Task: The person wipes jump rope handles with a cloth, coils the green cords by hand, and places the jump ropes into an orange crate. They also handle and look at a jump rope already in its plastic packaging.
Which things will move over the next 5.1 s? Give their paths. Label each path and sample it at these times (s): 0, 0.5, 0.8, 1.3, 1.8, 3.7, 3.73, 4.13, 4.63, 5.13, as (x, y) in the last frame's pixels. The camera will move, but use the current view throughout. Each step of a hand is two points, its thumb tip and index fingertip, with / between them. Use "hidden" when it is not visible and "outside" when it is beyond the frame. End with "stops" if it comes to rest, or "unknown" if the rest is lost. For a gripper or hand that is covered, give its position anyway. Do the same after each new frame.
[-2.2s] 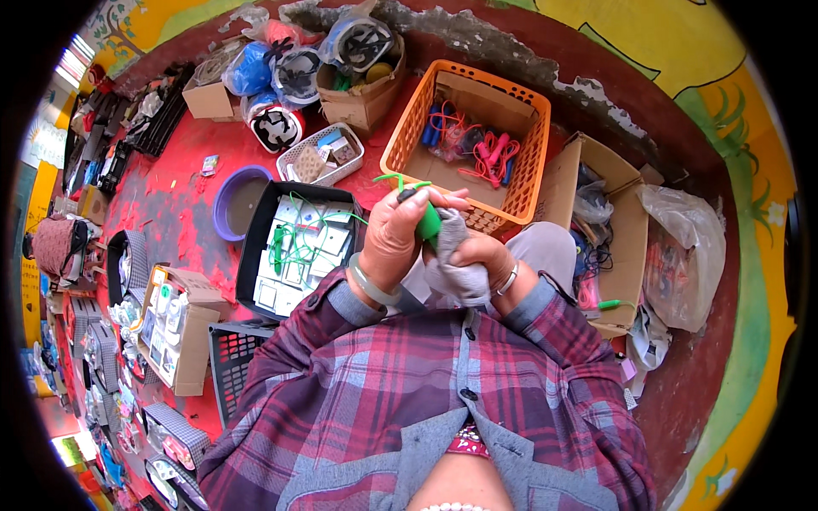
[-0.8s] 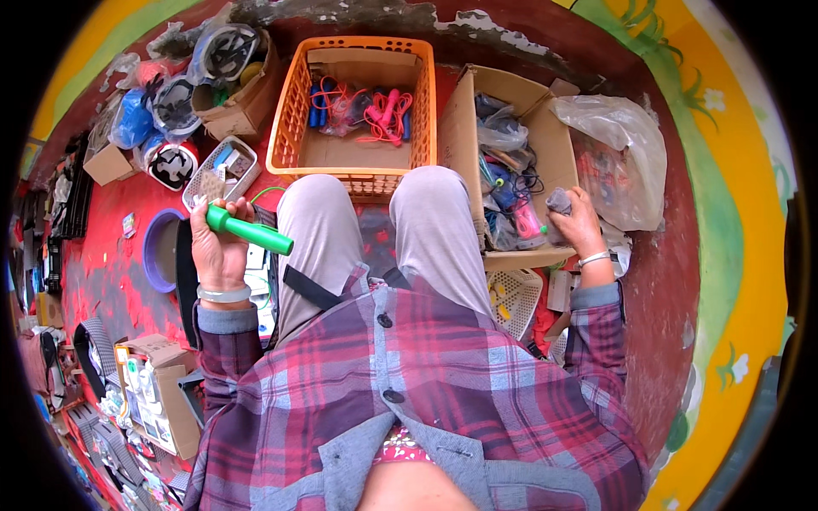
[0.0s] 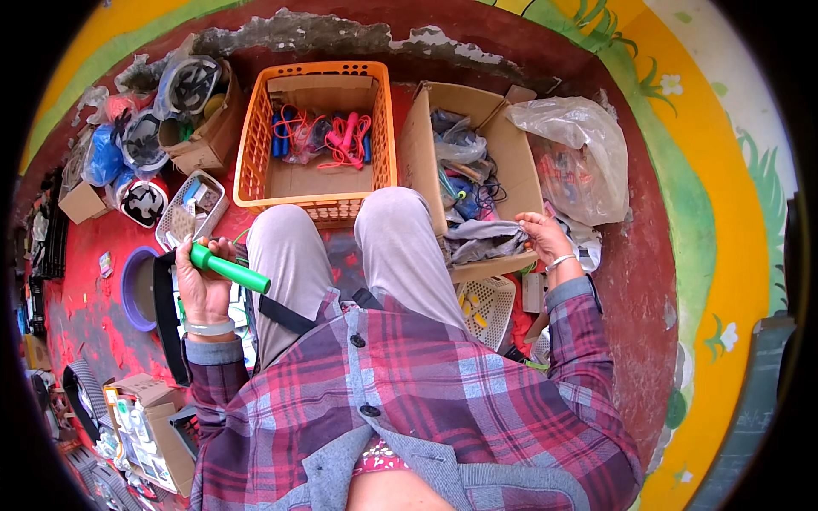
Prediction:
green jump rope: (227, 268) (236, 256) (161, 293) (185, 320) (191, 308) (66, 245) (63, 239) (139, 310) (207, 312) (213, 277)
left hand: (186, 236)/(199, 244) (191, 231)/(205, 233) (155, 257)/(156, 252) (165, 329)/(158, 320) (176, 317)/(161, 310) (59, 264)/(51, 248) (57, 262)/(47, 242) (142, 337)/(121, 297) (200, 325)/(199, 301) (235, 313)/(220, 266)
right hand: (522, 220)/(517, 216) (522, 260)/(518, 253) (497, 253)/(494, 244) (460, 196)/(453, 189) (396, 201)/(383, 192) (361, 200)/(354, 183) (349, 196)/(340, 173) (226, 298)/(200, 248) (285, 264)/(265, 246) (223, 277)/(216, 248)

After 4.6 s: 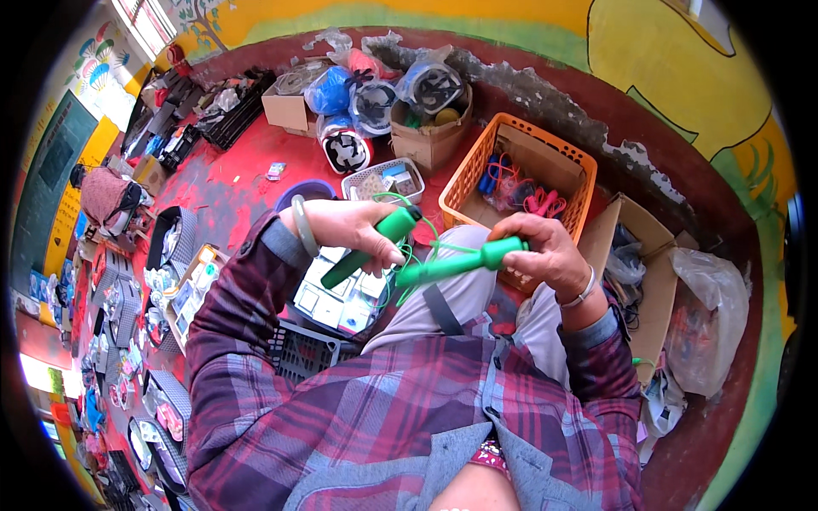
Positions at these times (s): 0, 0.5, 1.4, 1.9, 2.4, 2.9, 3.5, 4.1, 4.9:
green jump rope: (415, 253) (430, 235) (288, 143) (152, 144) (311, 172) (422, 185) (351, 147) (322, 141) (260, 169)
left hand: (400, 257)/(403, 243) (428, 270)/(432, 233) (273, 105)/(297, 103) (121, 118)/(130, 106) (325, 155)/(321, 130) (448, 199)/(444, 162) (354, 122)/(367, 101) (302, 103)/(320, 73) (243, 135)/(262, 109)
right hand: (506, 259)/(494, 239) (447, 239)/(448, 218) (390, 249)/(387, 267) (401, 253)/(399, 256) (446, 115)/(445, 134) (474, 101)/(454, 121) (451, 179)/(447, 162) (442, 221)/(410, 184) (523, 212)/(515, 216)

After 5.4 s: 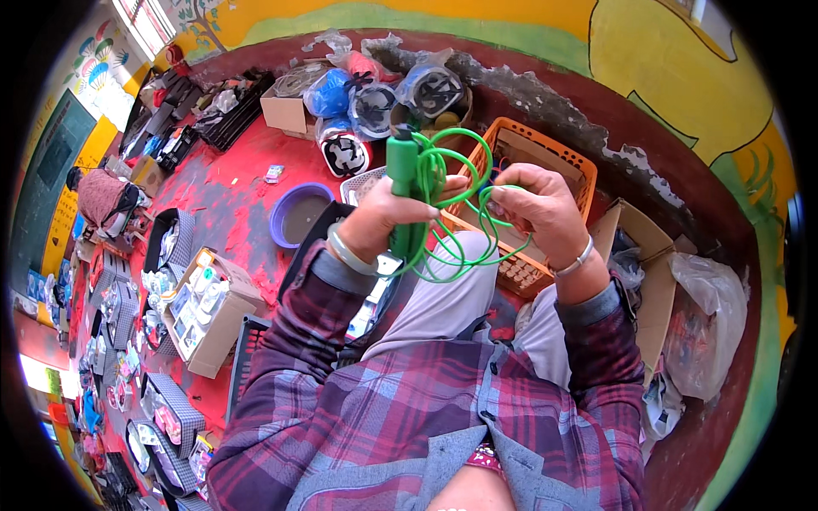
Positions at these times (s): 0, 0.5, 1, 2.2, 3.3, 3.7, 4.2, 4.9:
green jump rope: (422, 198) (465, 231) (476, 245) (524, 182) (536, 247) (531, 262) (529, 255) (529, 255)
left hand: (432, 215)/(450, 171) (470, 245)/(487, 219) (478, 263)/(488, 244) (512, 191)/(520, 166) (503, 150)/(511, 149) (510, 158)/(519, 157) (517, 166)/(522, 170) (524, 184)/(524, 189)
right hand: (499, 189)/(495, 196) (480, 164)/(487, 164) (484, 165)/(487, 160) (486, 242)/(532, 175) (520, 256)/(525, 257) (529, 278)/(530, 279) (520, 242)/(518, 242) (609, 289)/(620, 272)

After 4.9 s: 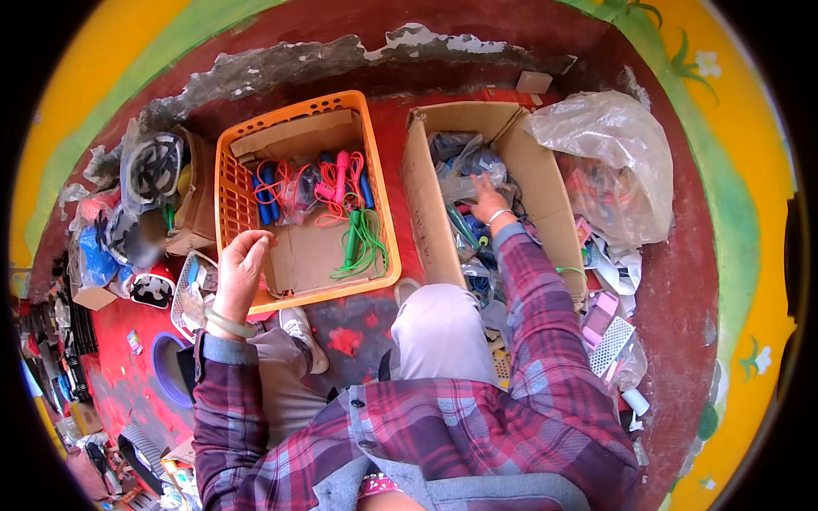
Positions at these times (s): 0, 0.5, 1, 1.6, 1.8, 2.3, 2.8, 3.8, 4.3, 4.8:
small clear plastic bag: (465, 183) (503, 163) (409, 152) (363, 151) (552, 115) (621, 296) (630, 362) stops
packaged jump rope with wooden handles: (481, 198) (481, 198) (481, 198) (481, 198) (481, 198) (481, 198) (481, 198) (477, 193) (528, 197) (418, 211)
left hand: (264, 239)/(271, 238) (277, 235)/(282, 233) (318, 262)/(311, 216) (264, 230)/(268, 228) (257, 217)/(266, 222) (259, 227)/(267, 234) (272, 228)/(277, 235) (264, 247)/(270, 253) (286, 246)/(291, 252) (330, 268)/(341, 258)
right hand: (474, 204)/(475, 176) (526, 171)/(523, 177) (439, 171)/(425, 173) (416, 155)/(406, 156) (594, 155)/(586, 149) (627, 322)/(623, 316) (596, 242)/(600, 233) (497, 216)/(500, 207) (547, 214)/(548, 214) (506, 225)/(491, 214)

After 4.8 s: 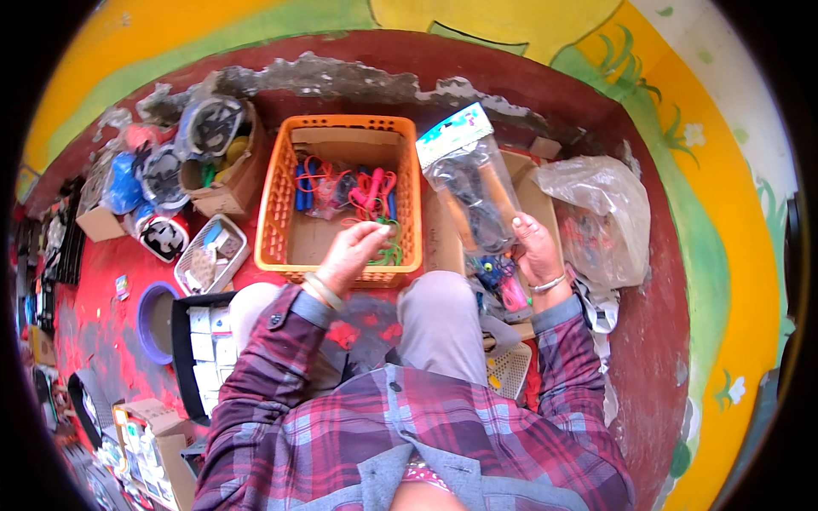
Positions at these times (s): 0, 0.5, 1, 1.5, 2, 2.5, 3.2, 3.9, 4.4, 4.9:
grey cloth: (500, 333) (500, 333) (500, 333) (491, 329) (589, 286) (455, 192) (256, 208) (277, 176) (330, 129) (285, 198)
packaged jump rope with wooden handles: (470, 181) (321, 224) (321, 216) (318, 216) (306, 215) (311, 233) (260, 190) (269, 224) (289, 227) (298, 254)
left hand: (381, 228)/(387, 227) (315, 224)/(324, 202) (299, 224)/(306, 207) (303, 225)/(307, 208) (291, 223)/(291, 205) (300, 240)/(309, 208) (244, 225)/(257, 193) (258, 215)/(283, 192) (273, 212)/(291, 196) (313, 240)/(327, 234)
right hand: (515, 220)/(504, 213) (371, 303)/(360, 279) (613, 324)/(615, 315) (504, 330)/(511, 325) (623, 281)/(611, 268) (506, 176)/(509, 140) (261, 231)/(251, 190) (280, 187)/(287, 158) (346, 130)/(335, 121) (273, 208)/(300, 196)

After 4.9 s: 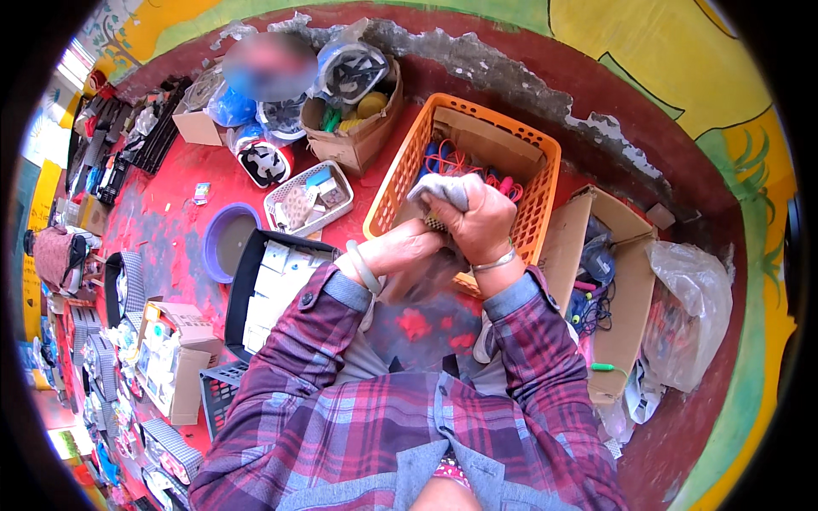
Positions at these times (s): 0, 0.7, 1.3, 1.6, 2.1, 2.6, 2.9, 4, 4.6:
grey cloth: (441, 193) (553, 190) (478, 205) (498, 178) (522, 165) (514, 185) (503, 171) (473, 206) (473, 213)
packaged jump rope with wooden handles: (428, 253) (409, 205) (437, 220) (443, 210) (460, 231) (441, 217) (437, 205) (421, 188) (430, 194)
left hand: (445, 242)/(460, 240) (385, 180)/(411, 169) (427, 190)/(450, 181) (415, 178)/(444, 171) (426, 186)/(460, 184) (400, 169)/(436, 163) (408, 176)/(442, 169) (383, 173)/(421, 158) (395, 181)/(432, 163)
right hand: (422, 197)/(454, 195) (587, 149)/(548, 140) (478, 172)/(473, 161) (519, 154)/(504, 145) (545, 146)/(522, 139) (553, 153)/(530, 146) (514, 159)/(507, 151) (480, 183)/(484, 170) (484, 184)/(485, 172)

